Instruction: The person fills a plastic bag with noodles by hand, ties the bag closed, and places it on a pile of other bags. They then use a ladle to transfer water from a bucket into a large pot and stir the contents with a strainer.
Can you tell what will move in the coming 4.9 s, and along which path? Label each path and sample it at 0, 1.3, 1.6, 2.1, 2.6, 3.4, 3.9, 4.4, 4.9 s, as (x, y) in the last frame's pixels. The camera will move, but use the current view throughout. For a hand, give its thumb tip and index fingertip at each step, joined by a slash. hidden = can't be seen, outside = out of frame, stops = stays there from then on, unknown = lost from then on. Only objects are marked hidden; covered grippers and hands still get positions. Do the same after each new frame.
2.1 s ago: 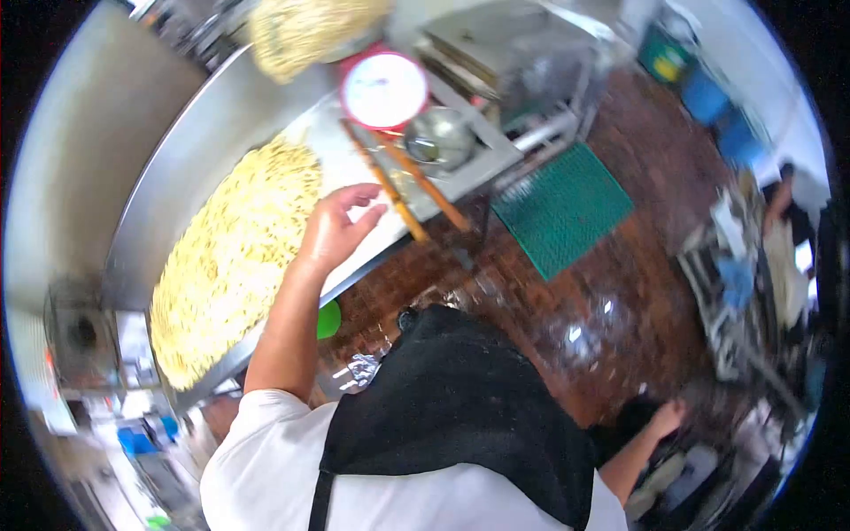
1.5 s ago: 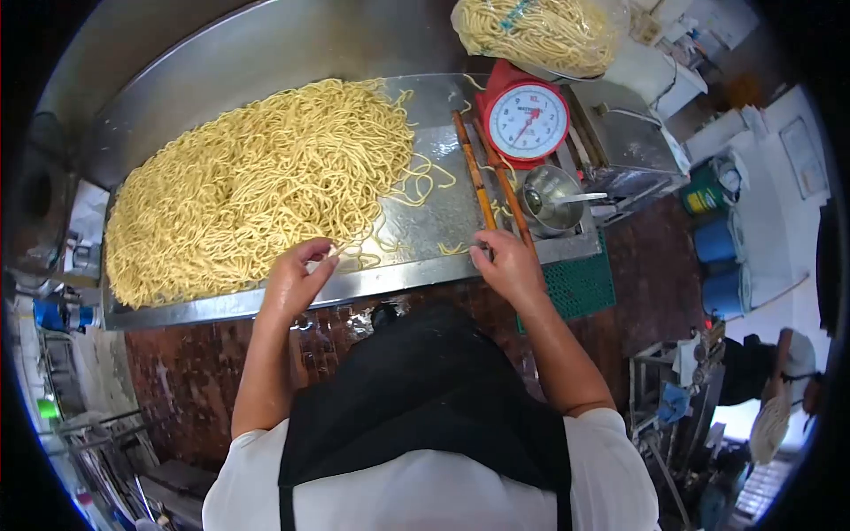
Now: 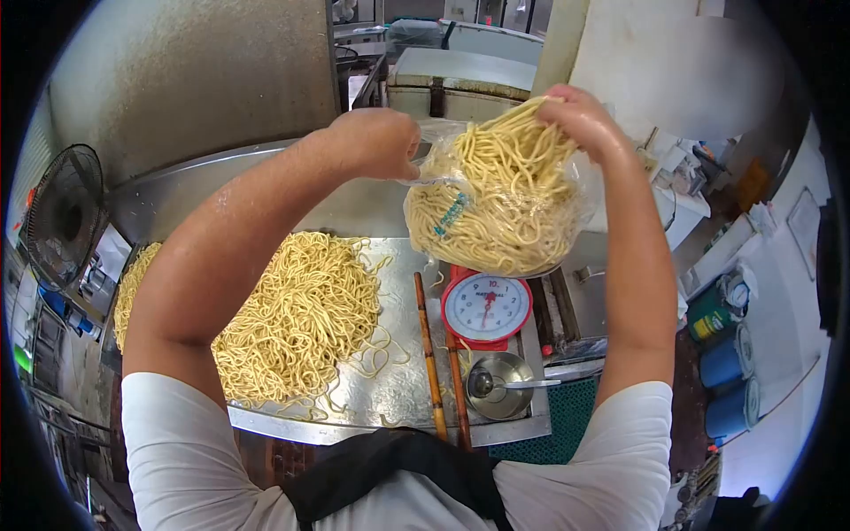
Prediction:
handful of yellow noodles: hidden hidden hidden hidden (409, 134) (528, 86) (300, 64) (88, 143) (194, 270)

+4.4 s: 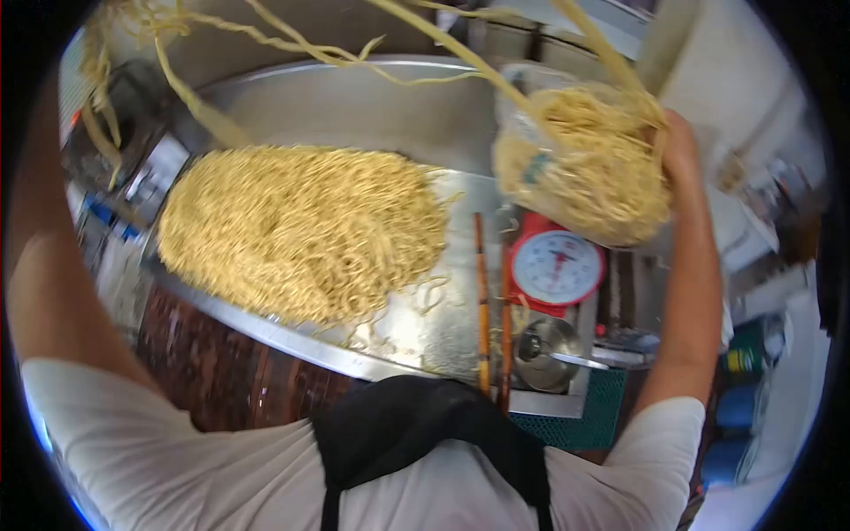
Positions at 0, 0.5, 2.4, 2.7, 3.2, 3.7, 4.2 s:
clear plastic bag of noodles: (582, 162) (595, 170) (643, 168) (643, 168) (609, 167) (591, 167) hidden
handful of yellow noodles: (133, 40) (250, 177) hidden hidden hidden hidden hidden
handful of yellow noodles: hidden hidden (605, 59) (649, 60) (386, 20) (183, 96) hidden
right hand: (645, 128)/(649, 122) (658, 126)/(658, 118) outside unknown

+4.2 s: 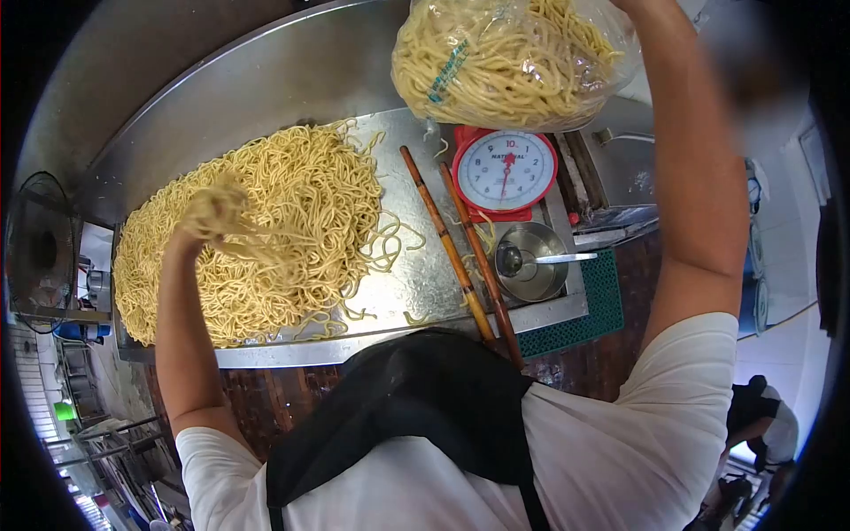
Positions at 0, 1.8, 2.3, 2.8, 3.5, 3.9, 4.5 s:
clear plastic bag of noodles: hidden (503, 72) (482, 24) (361, 255) (341, 312) (355, 304) (348, 306)

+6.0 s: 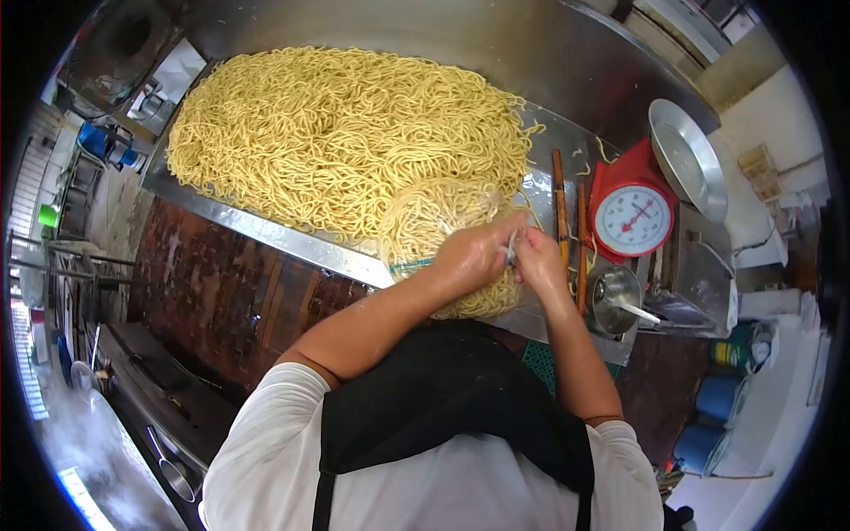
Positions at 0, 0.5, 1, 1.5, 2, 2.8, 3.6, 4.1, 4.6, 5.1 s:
left hand: (499, 250)/(517, 221) (474, 251)/(481, 242) (396, 273)/(399, 272) (494, 235)/(501, 204) (479, 243)/(489, 229) (484, 239)/(496, 218) (422, 240)/(435, 227) (472, 240)/(481, 219) (477, 241)/(477, 232) (426, 235)/(432, 229)
right hand: (515, 229)/(510, 240) (501, 239)/(503, 252) (494, 208)/(509, 227) (510, 240)/(510, 228) (494, 240)/(491, 251) (497, 239)/(495, 220) (491, 235)/(499, 240) (487, 239)/(489, 230) (493, 239)/(482, 244) (486, 234)/(494, 241)

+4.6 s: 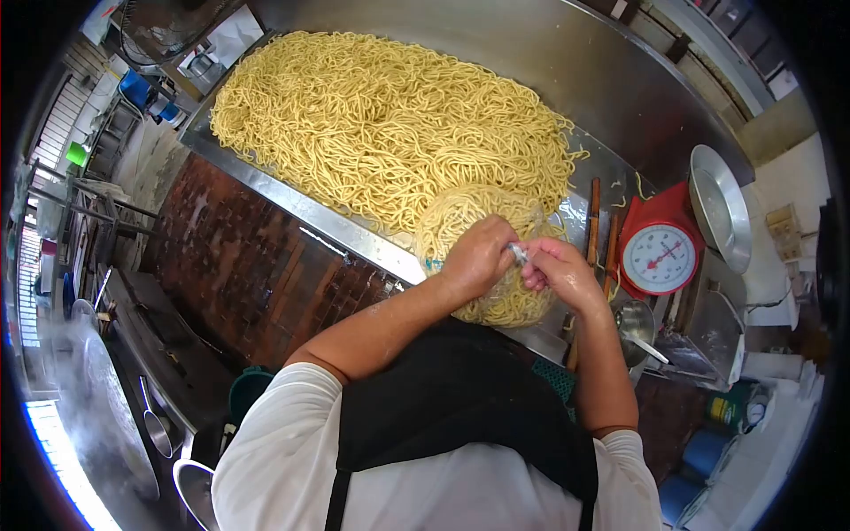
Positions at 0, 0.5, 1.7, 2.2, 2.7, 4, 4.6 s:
clear plastic bag of noodles: (486, 256) (492, 257) (500, 255) (501, 257) (445, 284) outside outside
left hand: (515, 251)/(517, 242) (468, 236)/(474, 231) (514, 256)/(517, 248) (495, 245)/(502, 237) (374, 283)/(363, 268) outside outside
right hand: (530, 251)/(519, 255) (524, 246)/(529, 255) (527, 252)/(518, 259) (519, 254)/(524, 256) (493, 268)/(511, 257) outside unknown

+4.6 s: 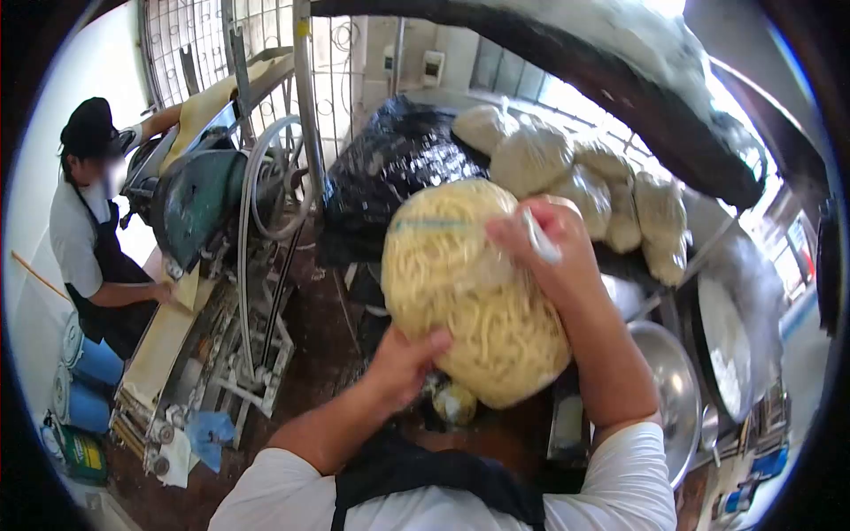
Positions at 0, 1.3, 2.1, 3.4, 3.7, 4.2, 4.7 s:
clear plastic bag of noodles: (471, 292) (427, 107) (427, 107) hidden hidden hidden hidden
steel ladle with handle: (709, 429) (709, 429) (709, 429) (709, 429) (712, 429) (675, 512) (622, 519)
left hand: (447, 324)/(448, 292) (476, 359)/(491, 373) outside (695, 515)/(690, 509) (679, 525)/(667, 525) outside outside
right hand: (493, 218)/(510, 234) (591, 379)/(591, 377) outside (718, 466)/(724, 454) (712, 458)/(710, 458) (691, 513)/(687, 512) (634, 525)/(632, 522)

